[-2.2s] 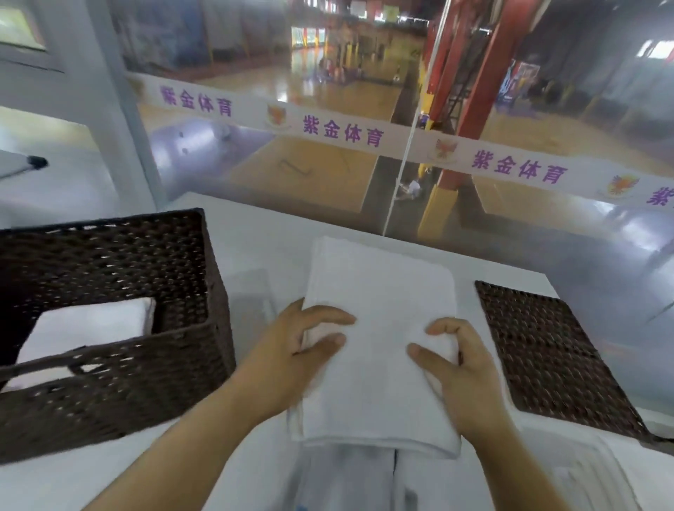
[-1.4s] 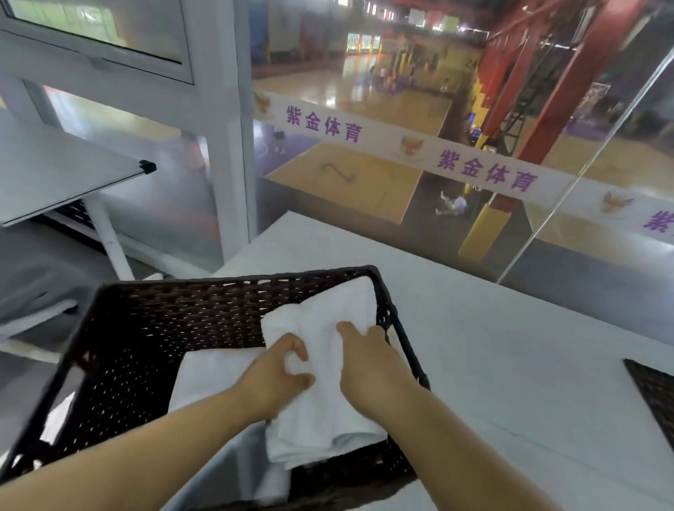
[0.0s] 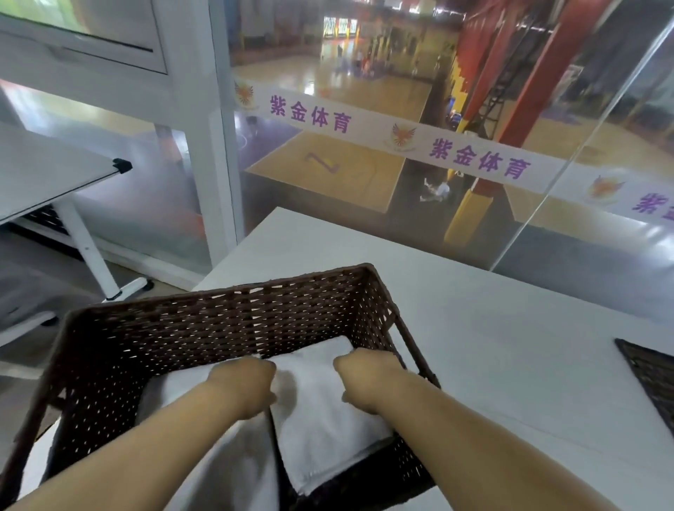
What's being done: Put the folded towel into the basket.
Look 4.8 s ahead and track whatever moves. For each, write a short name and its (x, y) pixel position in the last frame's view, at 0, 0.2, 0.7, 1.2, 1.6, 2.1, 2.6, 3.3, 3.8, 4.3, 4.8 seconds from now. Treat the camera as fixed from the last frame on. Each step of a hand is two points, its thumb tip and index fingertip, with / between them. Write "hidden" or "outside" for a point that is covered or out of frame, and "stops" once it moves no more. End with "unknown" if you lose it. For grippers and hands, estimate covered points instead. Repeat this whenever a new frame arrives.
folded white towel: (324, 413) (352, 415) (352, 415) (352, 415) (352, 415) (352, 415) (352, 415) (352, 415) hidden hidden hidden
folded white towel with small label: outside outside outside outside outside outside outside outside (410, 389) (323, 408) (348, 409)
left hand: (277, 391)/(270, 378) (296, 346)/(285, 344) (576, 415)/(546, 400) outside outside outside outside outside (354, 384)/(346, 357) (302, 419)/(290, 377) (285, 385)/(278, 359)
right hand: (350, 385)/(345, 373) (361, 358)/(357, 331) outside outside outside outside outside outside (439, 379)/(433, 315) (358, 396)/(343, 371) (356, 394)/(349, 368)

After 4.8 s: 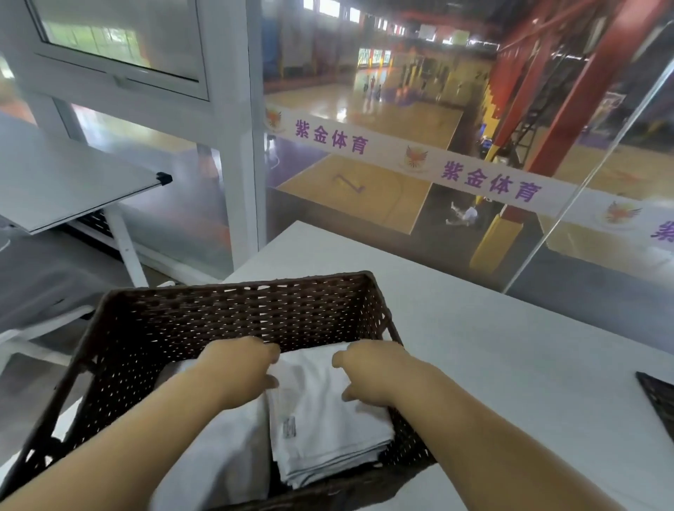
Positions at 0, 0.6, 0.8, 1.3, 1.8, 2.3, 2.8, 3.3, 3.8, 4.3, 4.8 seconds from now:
left hand: (280, 373)/(277, 351) (586, 439)/(561, 399) outside outside outside outside outside outside outside outside outside
right hand: (343, 387)/(340, 365) outside outside outside outside outside outside outside outside outside outside

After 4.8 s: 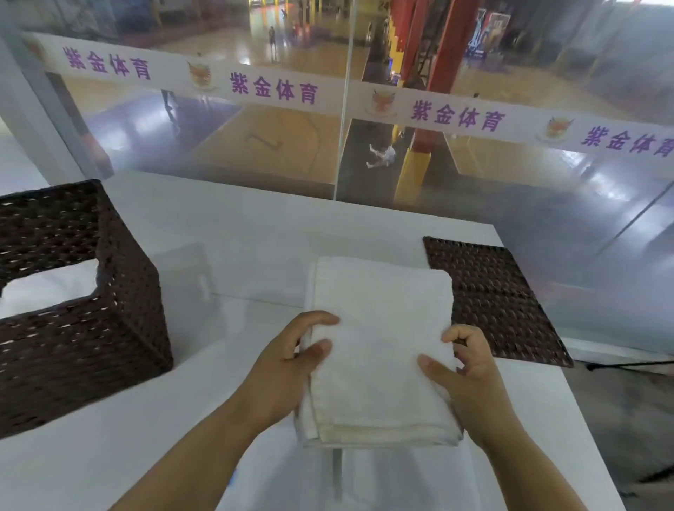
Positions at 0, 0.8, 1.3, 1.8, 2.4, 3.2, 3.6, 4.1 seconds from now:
folded cream towel stack: (379, 350) outside outside outside stops
folded white towel with blue tag: (284, 464) (284, 464) (284, 464) (284, 464) (284, 464) (284, 464) (285, 445) (284, 468)
folded plain white towel: (405, 474) (405, 474) (405, 474) (405, 474) (405, 474) (405, 474) (391, 448) (393, 458)
left hand: (325, 339)/(340, 324) outside outside outside outside (292, 446)/(284, 410) (299, 455)/(244, 407) (282, 470)/(254, 445)
right hand: (417, 359)/(438, 343) outside outside outside (77, 268)/(87, 223) (417, 446)/(457, 407) (400, 455)/(445, 443) (409, 456)/(431, 413)

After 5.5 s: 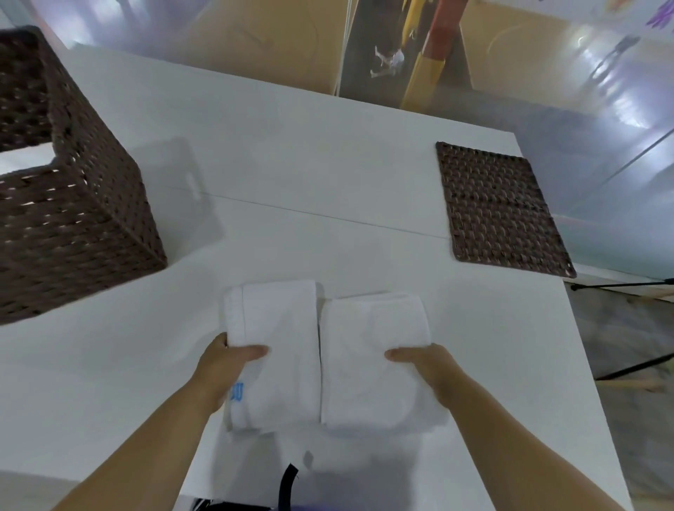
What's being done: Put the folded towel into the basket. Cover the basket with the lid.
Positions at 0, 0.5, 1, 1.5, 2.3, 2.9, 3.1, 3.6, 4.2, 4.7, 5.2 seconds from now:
folded cream towel stack: outside outside outside outside outside outside outside outside (46, 114) hidden hidden
folded white towel with blue tag: (274, 355) (245, 316) outside outside outside outside outside outside (145, 136) stops
folded plain white towel: (379, 361) (378, 311) outside outside (1, 174) outside outside (102, 143) (218, 139) (238, 134) (238, 134)
dark brown wicker basket: (63, 190) (63, 190) (63, 190) (63, 190) (63, 190) (63, 190) outside (98, 189) (203, 178) (198, 180) (198, 180)
left hand: (272, 352)/(260, 341) (253, 294)/(240, 274) outside outside outside outside outside outside (94, 127)/(69, 151) (202, 102)/(188, 109) (425, 241)/(404, 239)
right hand: (385, 361)/(395, 359) (383, 295)/(399, 275) outside outside (25, 159)/(19, 152) outside outside/(3, 190) (109, 155)/(150, 190) (212, 148)/(233, 179) (347, 162)/(360, 158) (506, 275)/(512, 267)

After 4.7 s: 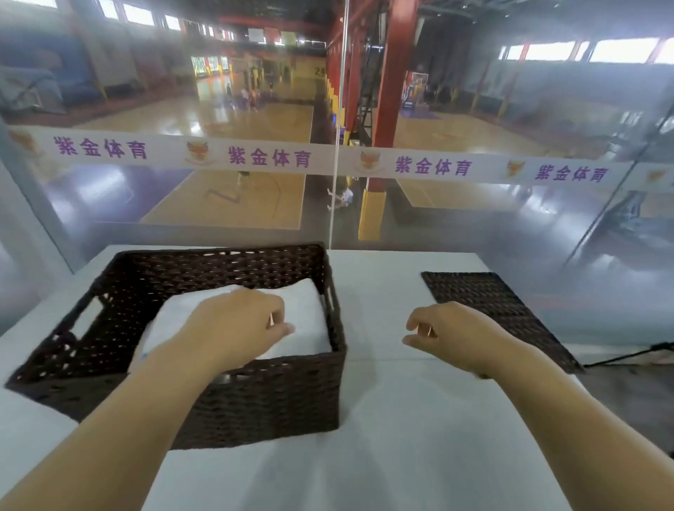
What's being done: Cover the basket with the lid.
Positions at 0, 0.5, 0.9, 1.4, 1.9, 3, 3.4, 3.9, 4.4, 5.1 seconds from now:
dark brown wicker lid: (495, 313) (495, 313) (495, 313) (494, 353) (486, 409) (477, 415) (454, 301) (284, 283) (229, 299) (229, 302)
left hand: (298, 317)/(282, 321) (463, 375)/(443, 377) (446, 380)/(434, 381) (449, 408)/(445, 399) (441, 441)/(426, 427) (428, 396)/(417, 390) (406, 292)/(393, 284) (154, 297)/(142, 304) (72, 323)/(59, 310) (84, 309)/(68, 295)
right hand: (401, 334)/(404, 326) (537, 390)/(536, 380) (528, 373)/(536, 357) (515, 432)/(495, 416) (540, 432)/(532, 418) (577, 467)/(611, 474) (549, 381)/(576, 388) (390, 318)/(412, 308) (305, 313)/(325, 319) (310, 296)/(341, 292)

